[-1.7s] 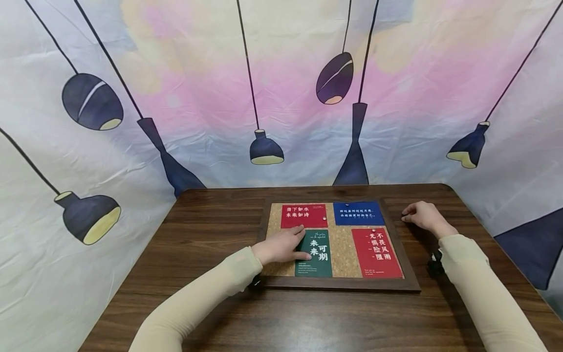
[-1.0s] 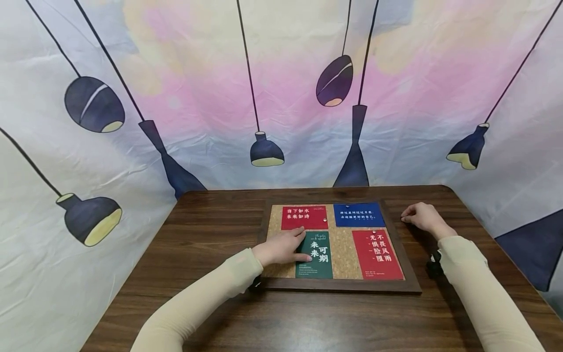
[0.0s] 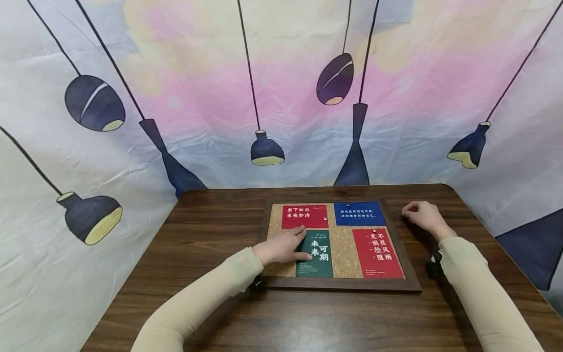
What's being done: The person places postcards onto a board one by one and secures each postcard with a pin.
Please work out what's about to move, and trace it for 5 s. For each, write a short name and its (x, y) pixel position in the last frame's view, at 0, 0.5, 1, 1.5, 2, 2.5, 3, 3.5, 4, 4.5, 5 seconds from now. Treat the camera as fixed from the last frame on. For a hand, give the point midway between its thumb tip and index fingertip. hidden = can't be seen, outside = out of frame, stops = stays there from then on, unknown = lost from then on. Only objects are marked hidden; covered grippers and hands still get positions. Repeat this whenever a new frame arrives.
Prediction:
small pushpin: (404, 213) (404, 203) (402, 194) (394, 185) (378, 173) (356, 175) (334, 186) (324, 205) (320, 221) (318, 232) (318, 240)
right hand: (398, 213) (398, 202) (397, 192) (389, 184) (372, 171) (349, 173) (326, 185) (317, 204) (311, 221) (310, 233) (312, 241)

